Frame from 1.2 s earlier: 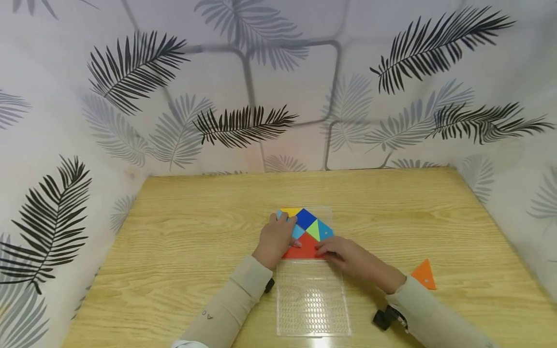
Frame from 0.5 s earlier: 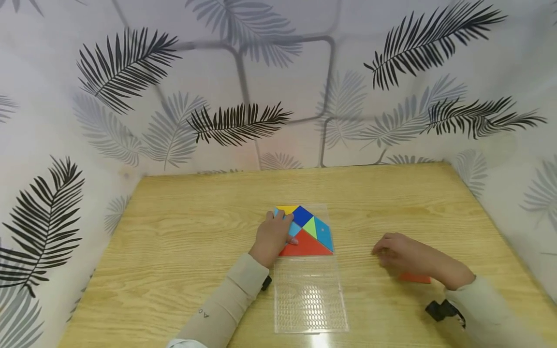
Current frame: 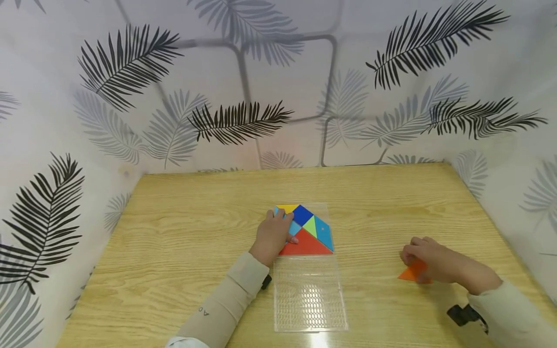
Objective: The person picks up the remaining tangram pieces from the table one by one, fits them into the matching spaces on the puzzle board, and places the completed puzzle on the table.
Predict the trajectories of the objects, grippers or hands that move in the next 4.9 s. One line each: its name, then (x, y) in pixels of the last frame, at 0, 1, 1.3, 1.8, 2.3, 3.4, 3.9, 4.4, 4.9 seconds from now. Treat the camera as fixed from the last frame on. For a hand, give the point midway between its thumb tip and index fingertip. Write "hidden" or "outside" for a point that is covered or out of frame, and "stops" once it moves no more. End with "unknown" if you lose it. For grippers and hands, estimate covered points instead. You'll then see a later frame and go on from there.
orange triangle tangram piece: (415, 271) (405, 269) (388, 237) (356, 221) (326, 214) (316, 211) stops
right hand: (402, 265) (393, 259) (380, 234) (351, 219) (322, 212) (312, 214) (312, 210) (311, 210) (314, 214)

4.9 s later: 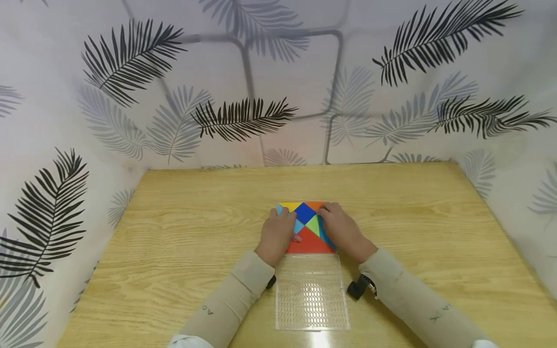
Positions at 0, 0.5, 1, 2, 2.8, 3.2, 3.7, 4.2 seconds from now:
orange triangle tangram piece: (319, 206) (320, 207) (324, 206) (324, 206) (324, 191) (326, 184) (323, 176) (327, 174)
clear tangram case with colorful pieces: (305, 229) (305, 229) (305, 229) (305, 229) (307, 209) (309, 202) (308, 192) (311, 190)
left hand: (298, 223) (297, 227) (290, 217) (301, 259) (304, 243) (304, 232) (303, 221) (304, 217)
right hand: (317, 212) (319, 216) (331, 212) (325, 257) (321, 240) (321, 229) (321, 221) (323, 221)

